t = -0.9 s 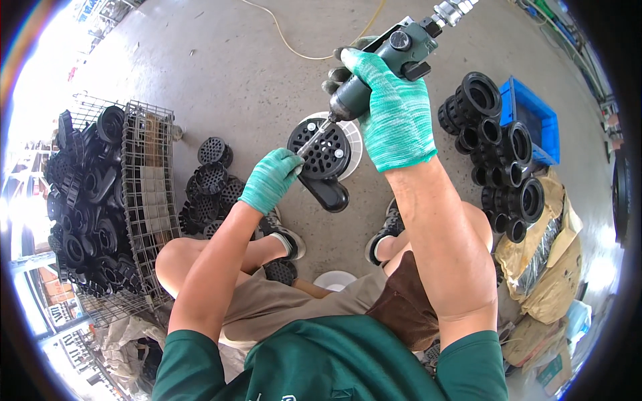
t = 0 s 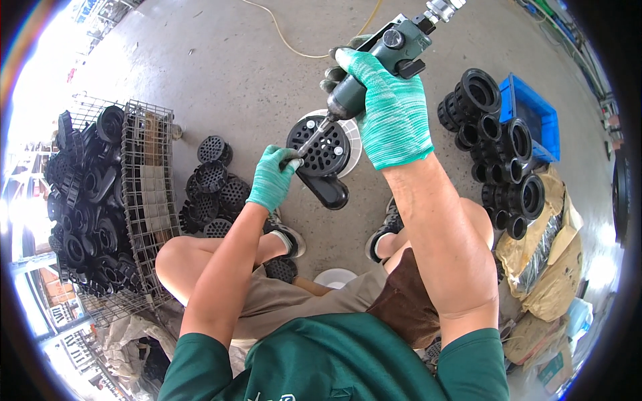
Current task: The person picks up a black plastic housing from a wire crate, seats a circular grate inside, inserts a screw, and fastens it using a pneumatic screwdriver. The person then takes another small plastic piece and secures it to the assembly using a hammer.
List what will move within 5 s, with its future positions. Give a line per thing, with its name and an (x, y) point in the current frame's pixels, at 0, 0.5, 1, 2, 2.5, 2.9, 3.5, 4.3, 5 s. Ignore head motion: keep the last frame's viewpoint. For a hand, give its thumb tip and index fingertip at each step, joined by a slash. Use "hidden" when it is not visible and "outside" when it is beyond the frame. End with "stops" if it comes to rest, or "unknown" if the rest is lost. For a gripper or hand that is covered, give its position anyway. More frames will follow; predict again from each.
green pneumatic screwdriver: (381, 61) (337, 87) (311, 96) (280, 93) (282, 114) (280, 129) (297, 129) (296, 135) (292, 132)
left hand: (298, 162)/(296, 156) (308, 163)/(306, 154) (315, 166)/(310, 156) (328, 173)/(310, 145) (331, 168)/(311, 136) (332, 172)/(315, 134) (329, 174)/(308, 135) (322, 175)/(309, 139) (322, 126)/(330, 120)
right hand: (343, 56)/(352, 51) (304, 98)/(308, 81) (287, 110)/(287, 91) (262, 121)/(260, 102) (264, 136)/(260, 119) (262, 148)/(258, 135) (276, 144)/(267, 129) (276, 152)/(268, 133) (271, 154)/(264, 133)

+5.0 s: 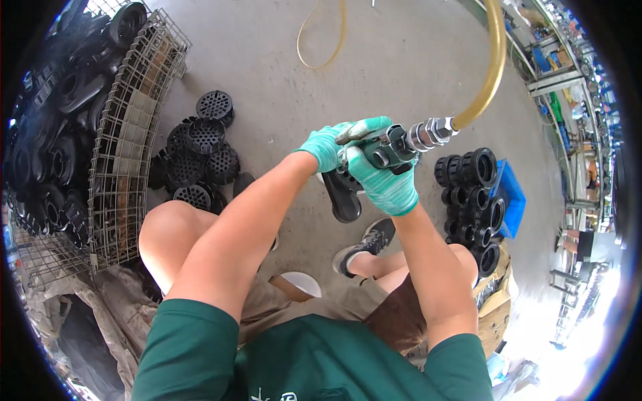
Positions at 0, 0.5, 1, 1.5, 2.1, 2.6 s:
green pneumatic screwdriver: (386, 149) (398, 148) (392, 148) (394, 148) (398, 145) (400, 122)
left hand: (352, 137)/(359, 134) (359, 152)/(368, 131) (357, 153)/(369, 131) (359, 150)/(367, 131) stops
right hand: (350, 156)/(356, 133) (355, 151)/(363, 131) (353, 152)/(359, 136) (353, 151)/(359, 135) (355, 149)/(361, 131) (360, 136)/(365, 116)

